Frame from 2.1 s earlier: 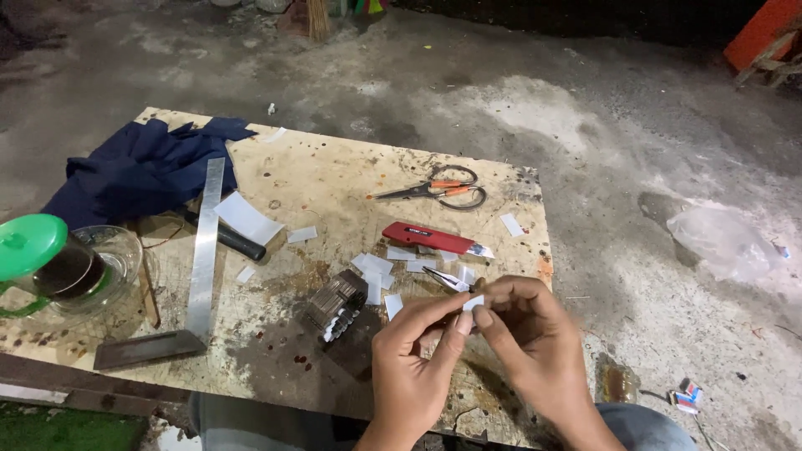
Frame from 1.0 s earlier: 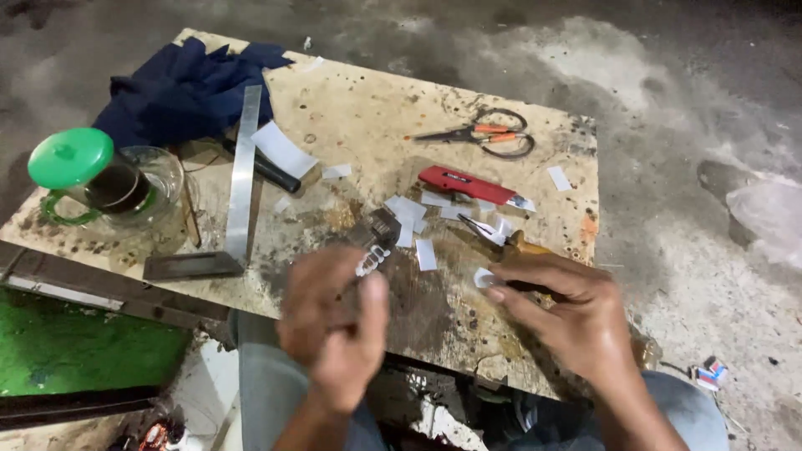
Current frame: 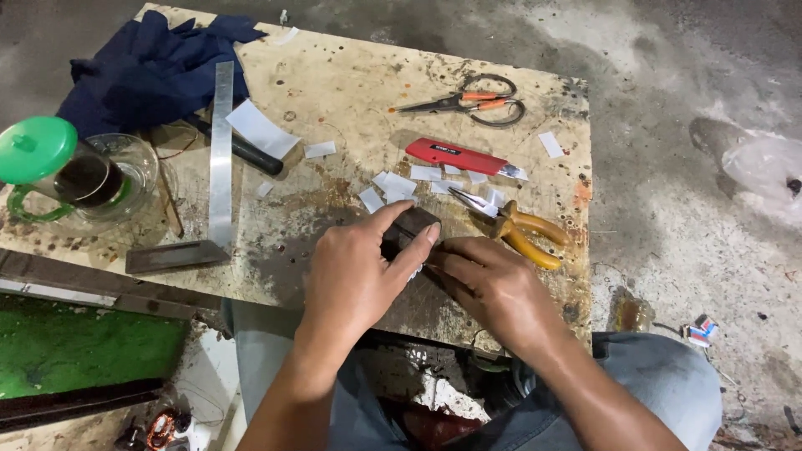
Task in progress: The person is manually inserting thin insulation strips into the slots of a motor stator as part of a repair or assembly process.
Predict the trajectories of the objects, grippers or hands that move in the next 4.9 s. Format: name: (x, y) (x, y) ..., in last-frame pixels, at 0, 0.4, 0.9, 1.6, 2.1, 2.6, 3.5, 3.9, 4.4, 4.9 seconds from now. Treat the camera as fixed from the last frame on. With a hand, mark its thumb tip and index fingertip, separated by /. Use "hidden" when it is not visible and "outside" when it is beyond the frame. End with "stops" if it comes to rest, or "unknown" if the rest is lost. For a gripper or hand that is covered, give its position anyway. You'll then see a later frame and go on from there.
dark metal motor stator: (411, 236) (412, 234) (407, 229) (407, 233) (406, 238) (411, 255) (356, 229) stops
white insulation strip: (417, 225) (417, 225) (417, 225) (417, 225) (417, 225) (417, 225) (423, 233) (456, 228) (503, 221) (500, 234)
left hand: (436, 234)/(412, 209) (443, 238)/(413, 212) (434, 226)/(402, 210) (426, 231)/(405, 211) (424, 243)/(416, 218) (404, 263)/(404, 227) (354, 235)/(329, 211) (510, 239)/(524, 215) (502, 233)/(503, 216) (497, 240)/(501, 220)
right hand: (450, 282)/(438, 273) (445, 277)/(436, 259) (433, 266)/(434, 253) (442, 282)/(434, 260) (451, 265)/(442, 236) (455, 274)/(423, 223) (424, 301)/(415, 250) (474, 278)/(471, 271) (515, 233)/(513, 214) (515, 246)/(498, 242)

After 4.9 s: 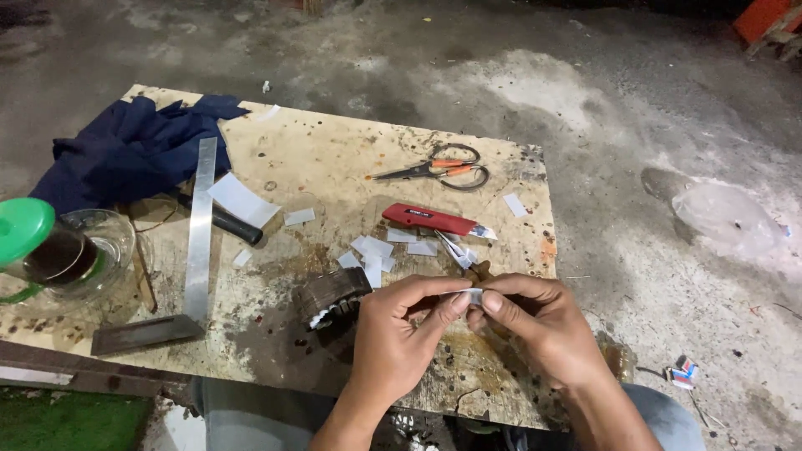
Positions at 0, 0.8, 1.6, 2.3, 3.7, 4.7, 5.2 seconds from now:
yellow-handled needle-nose pliers: (476, 268) (476, 268) (476, 268) (478, 272) (487, 311) (543, 260) (527, 277)
white insulation strip: (469, 296) (474, 289) (471, 296) (452, 279) (445, 279) (478, 290) (478, 304)
left hand: (466, 301)/(469, 281) (466, 307)/(468, 285) (462, 299)/(468, 287) (447, 291)/(452, 266) (442, 292)/(439, 267) (467, 295)/(470, 282) (472, 302)/(474, 289)
right hand: (485, 305)/(469, 302) (477, 300)/(472, 283) (475, 311)/(479, 293) (479, 310)/(477, 251) (462, 328)/(460, 279) (510, 277)/(499, 248) (490, 304)/(480, 311)

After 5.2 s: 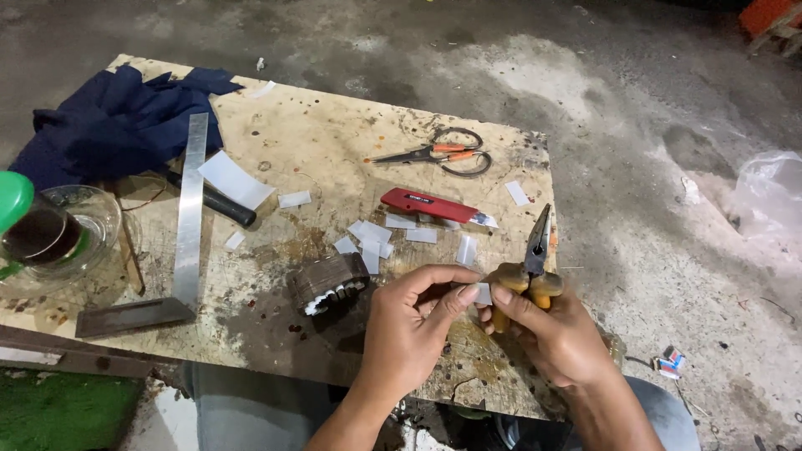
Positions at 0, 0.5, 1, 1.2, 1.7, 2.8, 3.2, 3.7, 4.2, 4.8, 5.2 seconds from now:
yellow-handled needle-nose pliers: (533, 268) (527, 279) (525, 293) (527, 297) (514, 307) (499, 303) (497, 301) (479, 278) (479, 265) stops
white insulation strip: (482, 294) (474, 293) (479, 285) (482, 282) (472, 287) (463, 271) (457, 268) (455, 267) (486, 284) (486, 280) (475, 279)
left hand: (476, 293)/(479, 279) (464, 299)/(466, 281) (475, 295)/(476, 281) (476, 293)/(478, 277) (466, 283)/(471, 278) (458, 285)/(460, 262) (453, 284)/(451, 258) (450, 275)/(448, 240) (480, 286)/(483, 260) (481, 297)/(482, 272) (475, 304)/(495, 282)
right hand: (494, 295)/(483, 302) (480, 293)/(481, 304) (485, 292)/(484, 289) (488, 294)/(488, 281) (477, 302)/(483, 292) (465, 318)/(455, 275) (470, 314)/(466, 266) (469, 312)/(478, 248) (490, 295)/(485, 272) (491, 293)/(496, 265) (504, 290)/(489, 288)

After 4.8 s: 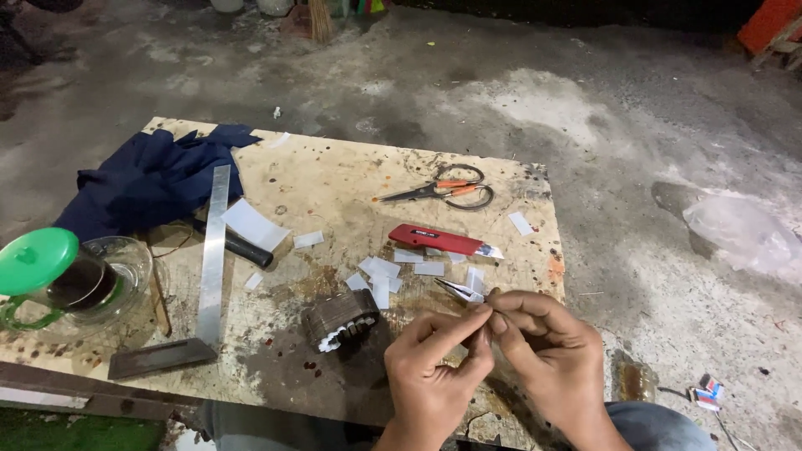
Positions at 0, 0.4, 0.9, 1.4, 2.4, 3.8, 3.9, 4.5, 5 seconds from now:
white insulation strip: (490, 313) (479, 313) (464, 313) (493, 308) (481, 317) (469, 313) (469, 316) (467, 335) (429, 341)
left hand: (485, 331)/(484, 306) (481, 337)/(497, 316) (468, 318)/(469, 314) (487, 323)/(480, 316) (484, 325)/(481, 306) (466, 323)/(469, 303) (461, 318)/(459, 290) (464, 345)/(469, 322) (340, 336)/(329, 288)
right hand: (497, 326)/(500, 298) (509, 322)/(494, 321) (484, 326)/(483, 314) (503, 315)/(501, 303) (489, 324)/(491, 306) (474, 336)/(474, 308) (464, 345)/(463, 306) (472, 359)/(469, 324) (443, 359)/(438, 341)

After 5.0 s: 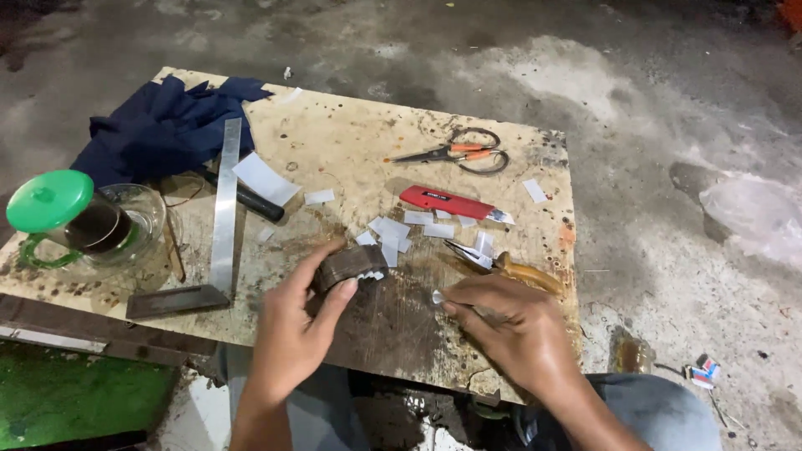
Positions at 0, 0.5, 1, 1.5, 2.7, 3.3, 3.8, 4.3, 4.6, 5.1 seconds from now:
dark metal motor stator: (351, 268) (413, 271) (409, 273) (412, 282) (411, 283) (415, 284) (424, 281) (371, 266) stops
white insulation strip: (437, 297) (422, 301) (422, 299) (423, 296) hidden hidden hidden hidden hidden hidden
left hand: (351, 288)/(341, 243) (414, 288)/(398, 258) (409, 296)/(393, 269) (418, 308)/(389, 288) (404, 312)/(386, 285) (402, 306)/(393, 276) (419, 321)/(399, 274) (374, 297)/(345, 253) (395, 279)/(366, 242) (481, 251)/(487, 232)
right hand: (450, 315)/(447, 298) (437, 311)/(431, 302) (435, 310)/(432, 300) (449, 302)/(433, 294) (434, 300)/(431, 299) (430, 306)/(434, 250) (447, 302)/(447, 252) (473, 266)/(470, 235) (432, 263)/(438, 228) (455, 260)/(467, 278)

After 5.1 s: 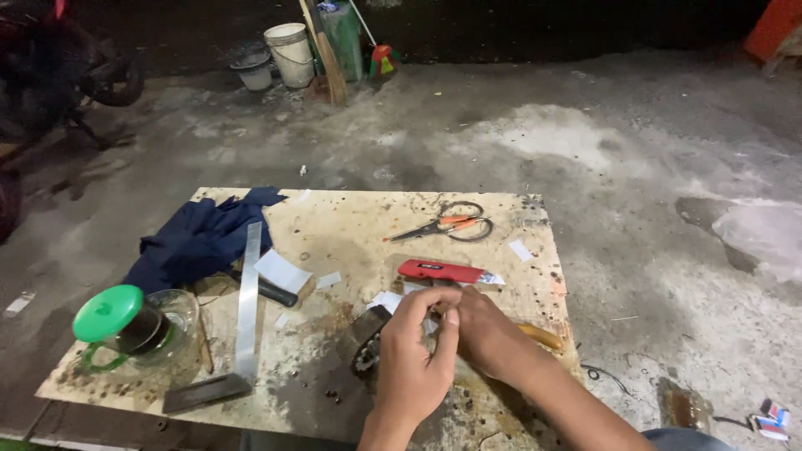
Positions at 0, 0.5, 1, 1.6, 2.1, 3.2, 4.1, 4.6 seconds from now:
yellow-handled needle-nose pliers: (520, 331) (520, 331) (520, 331) (520, 331) (520, 331) (497, 330) (488, 354) (491, 334)
white insulation strip: (434, 303) (446, 312) (460, 324) (466, 339) (468, 327) (446, 322) (448, 331) (428, 326)
left hand: (452, 312)/(459, 294) (446, 327)/(448, 309) (446, 338)/(451, 318) (454, 342)/(454, 325) (457, 347)/(457, 320) (439, 332)/(442, 309) (435, 337)/(435, 316) (425, 327)/(434, 314)
right hand: (443, 322)/(454, 337) (443, 335)/(439, 335) (460, 336)/(458, 328) (470, 345)/(462, 335) (468, 331)/(467, 326) (499, 356)/(490, 312) (469, 372)/(459, 331) (467, 355)/(465, 302)

